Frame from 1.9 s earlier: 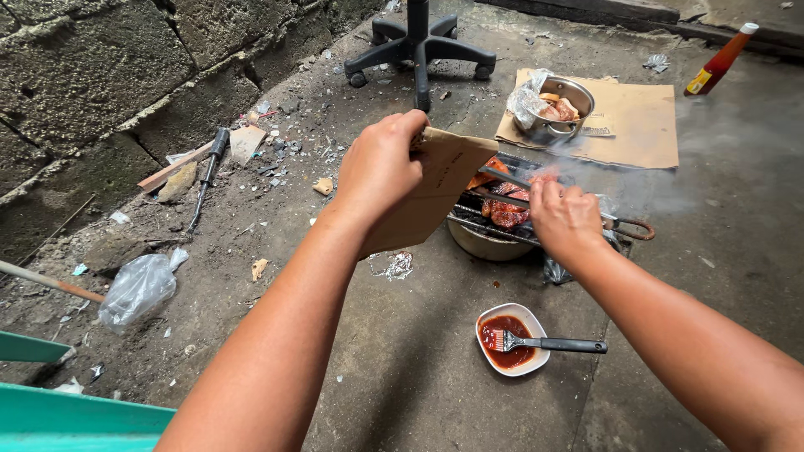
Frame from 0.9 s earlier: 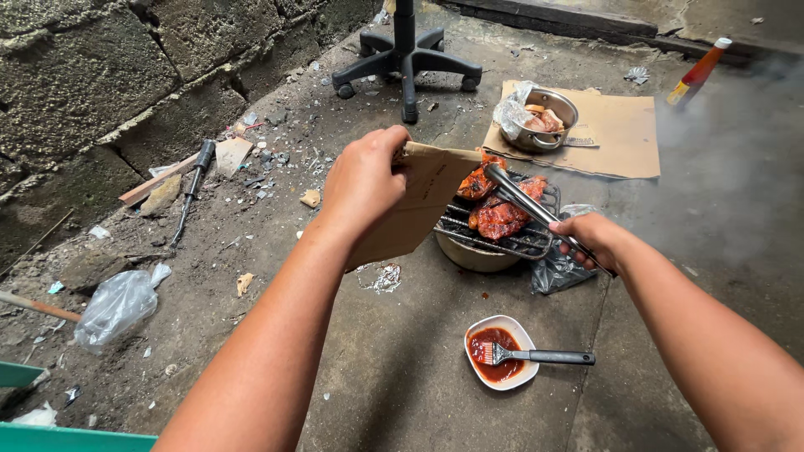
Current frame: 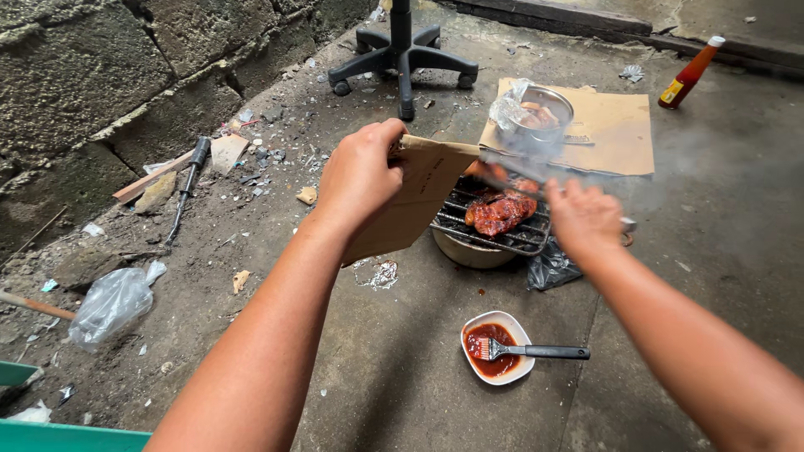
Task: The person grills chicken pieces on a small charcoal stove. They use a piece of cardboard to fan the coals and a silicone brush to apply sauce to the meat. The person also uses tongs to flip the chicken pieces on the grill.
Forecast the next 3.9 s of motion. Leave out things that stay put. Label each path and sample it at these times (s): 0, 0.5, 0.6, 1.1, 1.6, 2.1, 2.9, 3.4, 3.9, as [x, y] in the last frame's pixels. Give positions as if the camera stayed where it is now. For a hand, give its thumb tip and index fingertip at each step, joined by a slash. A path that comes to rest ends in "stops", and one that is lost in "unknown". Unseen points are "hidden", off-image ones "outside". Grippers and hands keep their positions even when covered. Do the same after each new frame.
metal tongs: [540, 188] [524, 182] [523, 179] [514, 184] [549, 212] [540, 202] [521, 161] [478, 158] [505, 182]
glazed chicken leg quarter: [484, 172] [474, 169] [477, 170] [463, 192] [465, 192] [471, 194] [470, 160] [458, 187] [462, 185]
left hand: [398, 166]/[402, 135] [395, 162]/[394, 132] [392, 162]/[392, 132] [392, 162]/[385, 135] [395, 167]/[390, 140] [402, 171]/[400, 142] [401, 168]/[397, 142] [387, 164]/[379, 139] [395, 168]/[387, 143]
right hand: [565, 203]/[556, 183] [543, 188]/[545, 181] [539, 187]/[541, 180] [526, 201]/[544, 188] [563, 217]/[578, 232] [560, 206]/[557, 193] [541, 168]/[544, 170] [492, 177]/[504, 163] [526, 187]/[532, 183]

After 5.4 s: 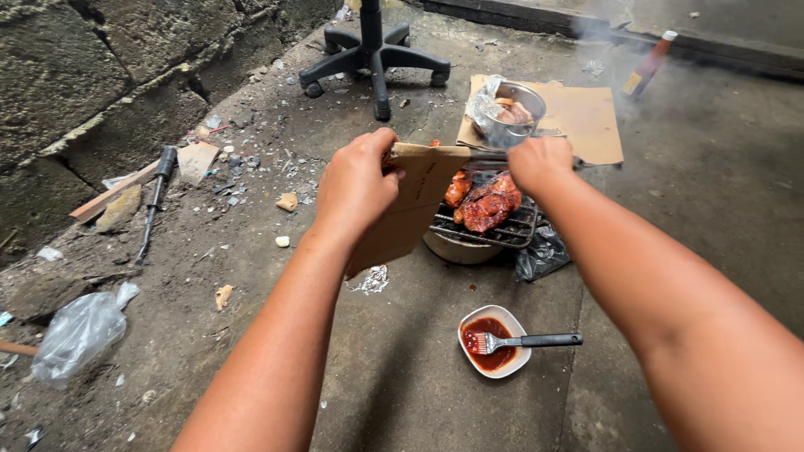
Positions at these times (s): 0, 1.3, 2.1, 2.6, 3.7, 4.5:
folded cardboard fan: [407, 203] [498, 231] [494, 243] [551, 138] [560, 140] [505, 206]
metal tongs: [500, 158] [560, 278] [582, 302] stops
glazed chicken leg quarter: [457, 187] [476, 189] stops
left hand: [400, 173]/[391, 150] [479, 210]/[495, 179] [482, 223]/[502, 195] [462, 167]/[462, 149] [470, 169]/[476, 153] [480, 169]/[484, 152]
right hand: [523, 163]/[524, 167] [558, 321]/[576, 299] [550, 259]/[514, 218] [569, 203]/[558, 179] [537, 206]/[527, 182] [522, 227]/[501, 199]

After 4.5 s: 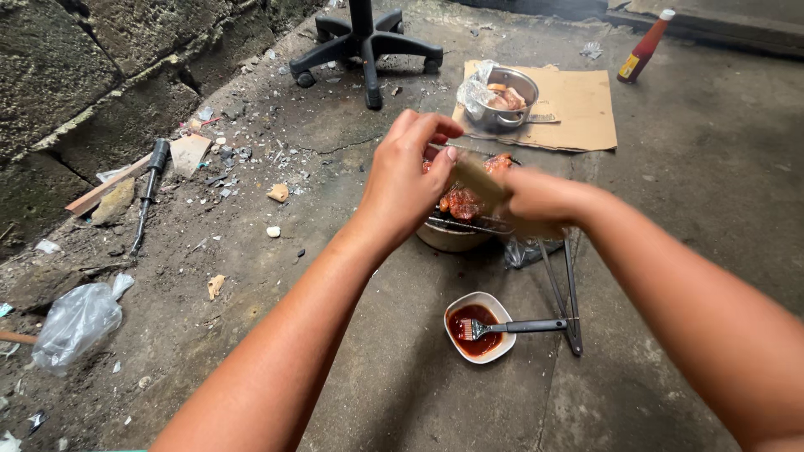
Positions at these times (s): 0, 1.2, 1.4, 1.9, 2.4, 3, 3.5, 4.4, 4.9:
folded cardboard fan: [490, 191] [472, 245] [525, 121] [528, 140] [464, 246] [529, 115] [525, 147] [467, 243] [483, 228]
left hand: [451, 149]/[455, 132] [458, 154]/[463, 137] [459, 155]/[464, 138] [462, 155]/[467, 136] [463, 153]/[468, 133] [468, 154]/[475, 135] [468, 153]/[477, 133] stops
right hand: [506, 211]/[486, 183] [499, 223]/[484, 210] [534, 161]/[530, 125] [522, 186]/[504, 160] [497, 229]/[479, 216] [536, 172]/[526, 137] [515, 194]/[497, 167] [497, 228]/[478, 216] [500, 213]/[483, 193]

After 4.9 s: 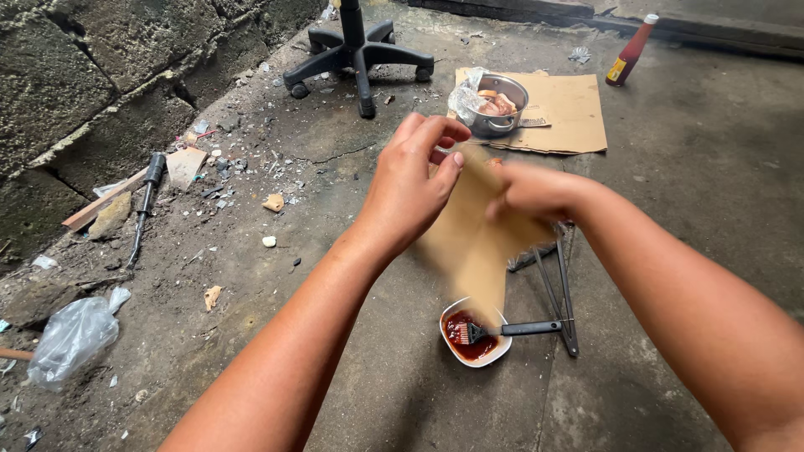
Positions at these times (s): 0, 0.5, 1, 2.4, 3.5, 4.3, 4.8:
folded cardboard fan: [477, 232] [508, 131] [524, 143] [458, 264] [495, 168] [547, 129] [496, 185]
right hand: [493, 217]/[477, 197] [522, 176]/[509, 140] [519, 195]/[501, 167] [483, 224]/[465, 202] [508, 196]/[490, 167] [514, 184]/[505, 150] [504, 200]/[484, 172]

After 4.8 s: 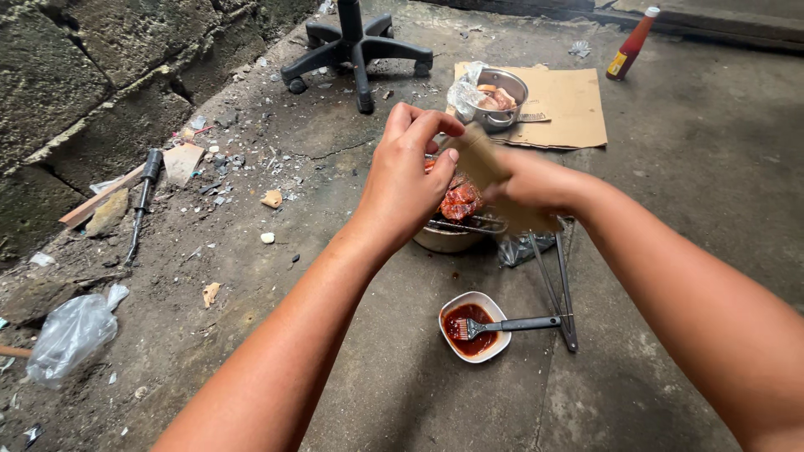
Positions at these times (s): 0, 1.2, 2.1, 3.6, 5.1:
folded cardboard fan: [492, 178] [532, 121] [499, 135] [454, 239] [586, 115]
left hand: [453, 151]/[459, 130] [454, 152]/[461, 129] [454, 151]/[461, 129] [455, 155]/[459, 135] [443, 140]/[444, 117]
right hand: [501, 192]/[480, 165] [508, 185]/[494, 143] [508, 181]/[494, 150] [476, 205]/[460, 188] [562, 178]/[558, 132]

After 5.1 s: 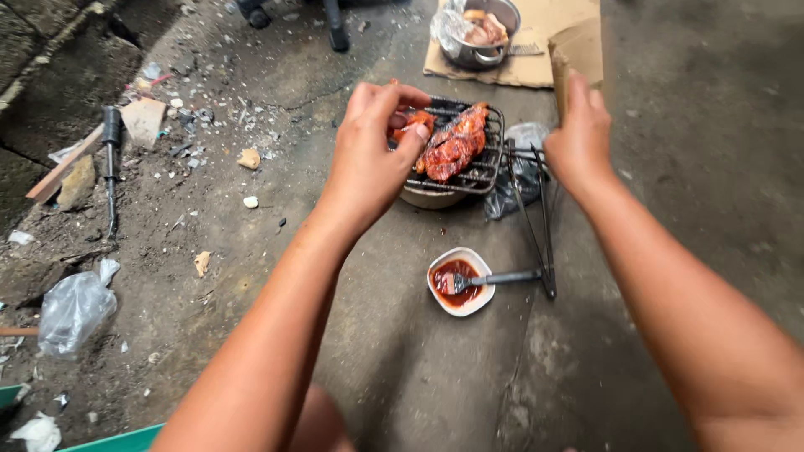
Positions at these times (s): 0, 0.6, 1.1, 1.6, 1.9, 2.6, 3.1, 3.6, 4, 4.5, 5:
folded cardboard fan: [575, 65] [440, 210] [520, 111] [509, 110] [553, 94] [472, 183] [519, 174] [513, 170] [445, 142] [406, 148] [401, 153]
metal tongs: [538, 226] [538, 226] [538, 226] [538, 226] [538, 226] [538, 226] [538, 226] [538, 201] [549, 151] [530, 137] [521, 158]
left hand: [422, 129]/[422, 102] [406, 119]/[406, 93] [402, 122]/[398, 100] [428, 125]/[426, 104] [434, 117]/[430, 96] [460, 121]/[456, 97] [502, 169]/[499, 145] [492, 167]/[489, 137] [423, 134]/[407, 96] [378, 131]/[361, 110] [377, 138]/[361, 117]
right hand: [547, 135]/[545, 84] [467, 198]/[459, 167] [515, 150]/[511, 108] [488, 172]/[473, 118] [534, 148]/[533, 97] [503, 182]/[489, 137] [554, 179]/[558, 174] [545, 247]/[536, 237] [557, 200]/[578, 166] [528, 168]/[521, 165] [553, 200]/[557, 143]

